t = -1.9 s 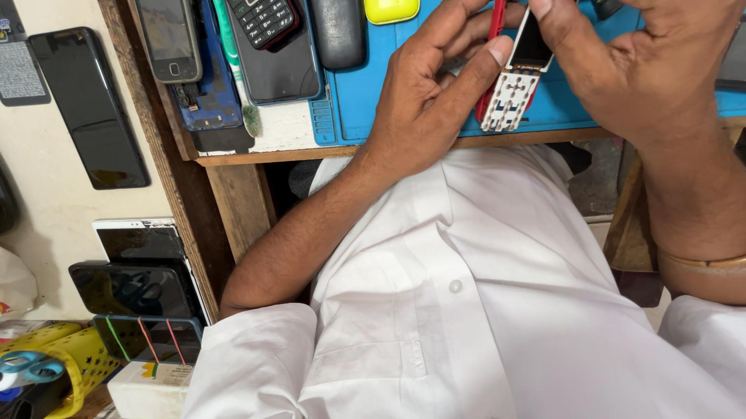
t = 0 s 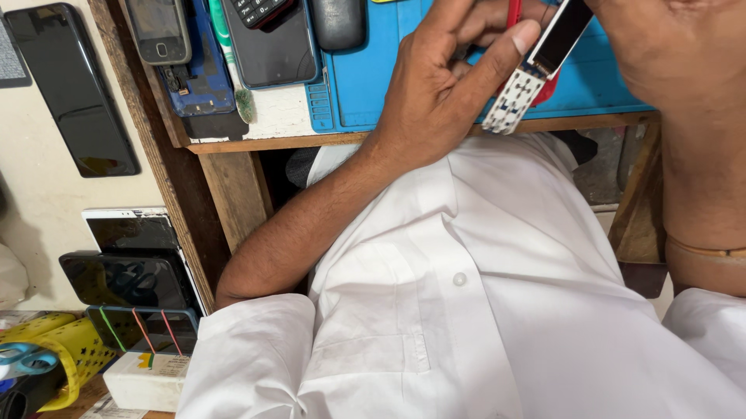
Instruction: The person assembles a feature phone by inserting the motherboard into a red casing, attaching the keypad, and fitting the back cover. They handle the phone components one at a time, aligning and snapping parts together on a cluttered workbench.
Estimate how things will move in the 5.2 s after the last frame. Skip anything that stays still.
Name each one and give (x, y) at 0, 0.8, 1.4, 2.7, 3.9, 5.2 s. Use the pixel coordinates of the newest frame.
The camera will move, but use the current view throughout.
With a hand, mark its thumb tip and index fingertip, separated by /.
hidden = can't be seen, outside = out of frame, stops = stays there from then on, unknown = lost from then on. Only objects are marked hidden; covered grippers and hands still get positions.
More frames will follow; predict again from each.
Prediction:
red phone casing: (520, 35) (544, 25) (551, 33) (494, 22) (529, 43) (515, 62)
phone motherboard with screen: (536, 64) (554, 55) (556, 82) (535, 21) outside outside
black phone front cover: (459, 17) (459, 17) (459, 17) (459, 17) (459, 17) outside
black rubber keypad: hidden (435, 20) (435, 20) hidden hidden (420, 11)
left hand: (523, 43)/outside (545, 55)/outside (535, 80)/outside (494, 13)/outside (514, 52)/outside outside
right hand: (594, 0)/outside (610, 35)/(613, 43) (602, 26)/outside (534, 32)/(573, 4) outside outside

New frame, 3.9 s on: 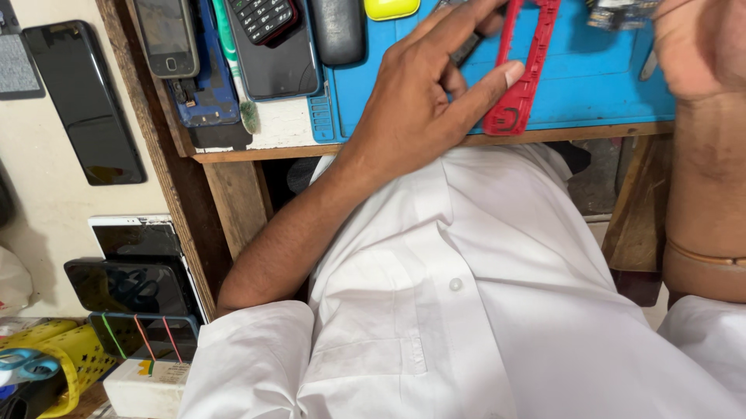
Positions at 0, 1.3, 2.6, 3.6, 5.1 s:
red phone casing: (521, 61) (509, 76) stops
phone motherboard with screen: (620, 12) outside (560, 23) (524, 26) outside
black phone front cover: (460, 35) (417, 18) outside stops
black rubber keypad: hidden (417, 32) (481, 6) stops
black feature phone with gold keys: (337, 23) hidden (349, 30) (378, 92) (378, 92)
left hand: (506, 70)/outside outside/(411, 5) (367, 61)/(335, 15) (513, 59)/outside outside
right hand: outside outside outside/(568, 3) (587, 5)/(551, 1) outside

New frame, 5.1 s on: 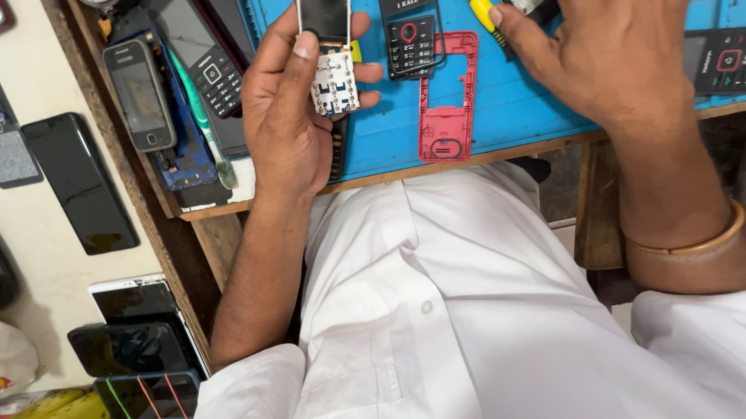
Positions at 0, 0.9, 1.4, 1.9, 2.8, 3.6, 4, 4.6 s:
phone motherboard with screen: (330, 47) (332, 68) (329, 75) (328, 72) (363, 69) (382, 78) (407, 78) (407, 58)
black phone front cover: (410, 21) (410, 21) (494, 17) (564, 15) (372, 66) (395, 60) (421, 67) (422, 51)
left hand: (302, 40)/(321, 2) (297, 46)/(323, 39) (289, 49)/(323, 49) (291, 52)/(325, 49) (325, 52)/(361, 44) (345, 59)/(375, 27) (386, 85)/(399, 38) (421, 108)/(412, 52)
right hand: (528, 29)/(558, 12) (458, 74)/(464, 54) (485, 56)/(489, 33) (555, 23)/(541, 38) (388, 119)/(391, 120) (438, 85)/(443, 58) (464, 38)/(476, 32) (441, 84)/outside

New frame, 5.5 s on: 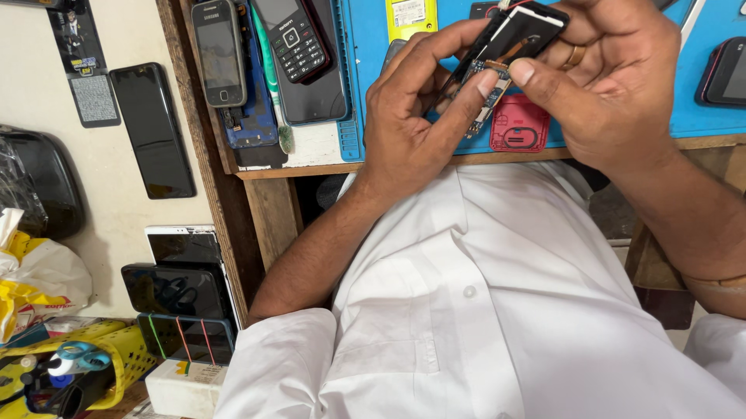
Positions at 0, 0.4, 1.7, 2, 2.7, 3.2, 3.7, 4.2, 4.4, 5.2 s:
phone motherboard with screen: (501, 68) (499, 80) (504, 83) (523, 101) (464, 61) (440, 40) (499, 68) (422, 21) (447, 8) outside
black phone front cover: (504, 61) (496, 72) (501, 76) (524, 90) (463, 48) (441, 24) (501, 53) (421, 6) outside outside
left hand: (487, 80)/(476, 21) (485, 84)/(482, 38) (490, 96)/(472, 13) (524, 107)/(529, 23) (449, 60)/outside (427, 43)/outside (472, 49)/outside (411, 18)/outside (427, 14)/outside outside
right hand: (528, 62)/(538, 2) (571, 25)/(580, 31) (566, 11)/(561, 8) (580, 31)/(585, 12) (620, 122)/(677, 37) (550, 133)/(586, 37) unknown

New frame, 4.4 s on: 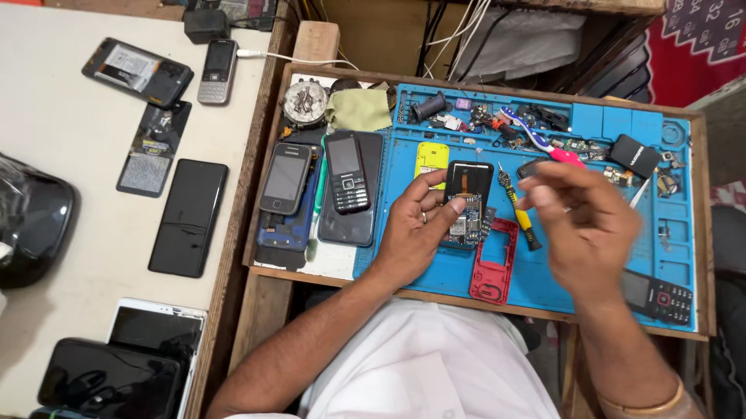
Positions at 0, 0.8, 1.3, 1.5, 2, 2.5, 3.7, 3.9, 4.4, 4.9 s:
phone motherboard with screen: (467, 205) (471, 201) (482, 201) (486, 202) (489, 204) (481, 213) (440, 175) (453, 190) (458, 201) (459, 204)
black phone front cover: (469, 199) (471, 198) (484, 199) (494, 202) (490, 200) (481, 212) (439, 174) (452, 188) (458, 200) (459, 203)
left hand: (459, 204)/(456, 175) (464, 199)/(462, 160) (474, 200)/(486, 172) (488, 217)/(490, 177) (474, 213)/(465, 167) (465, 199)/(469, 178) (416, 157)/(421, 157) (430, 172)/(437, 171) (440, 179)/(446, 181) (442, 182)/(449, 181)
right hand: (534, 193)/(541, 170) (490, 224)/(491, 190) (492, 225)/(495, 183) (496, 227)/(486, 190) (520, 213)/(487, 196) (485, 236)/(479, 202) (491, 227)/(497, 200) (518, 209)/(528, 178) (510, 215)/(513, 183) (512, 209)/(519, 183)

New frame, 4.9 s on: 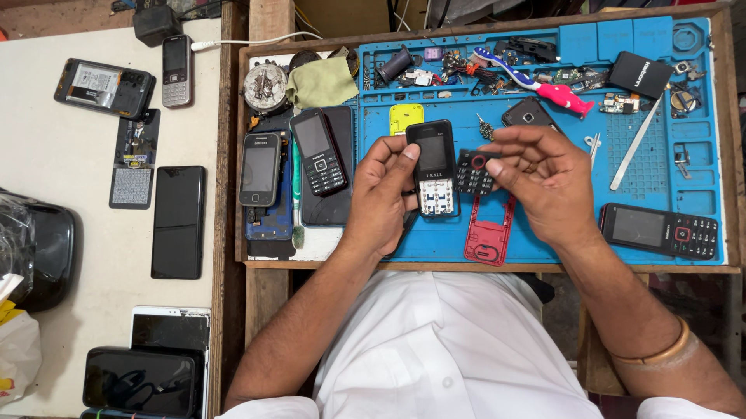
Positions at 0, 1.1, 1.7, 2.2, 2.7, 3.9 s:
phone motherboard with screen: (434, 170) (429, 167) (435, 152) (438, 152) (445, 160) (507, 125)
black phone front cover: (434, 169) (431, 165) (435, 149) (438, 150) (445, 159) (451, 132)
black rubber keypad: (476, 172) (444, 189) (445, 178) (441, 182) (445, 185) (472, 157)
left hand: (410, 149)/(419, 146) (405, 145)/(416, 141) (409, 133)/(417, 126) (415, 132)/(425, 125) (425, 133)/(434, 126) (433, 143)/(435, 145)
right hand: (492, 166)/(497, 134) (472, 192)/(472, 149) (473, 184)/(473, 158) (480, 185)/(471, 171) (473, 192)/(459, 169) (499, 164)/(500, 149)

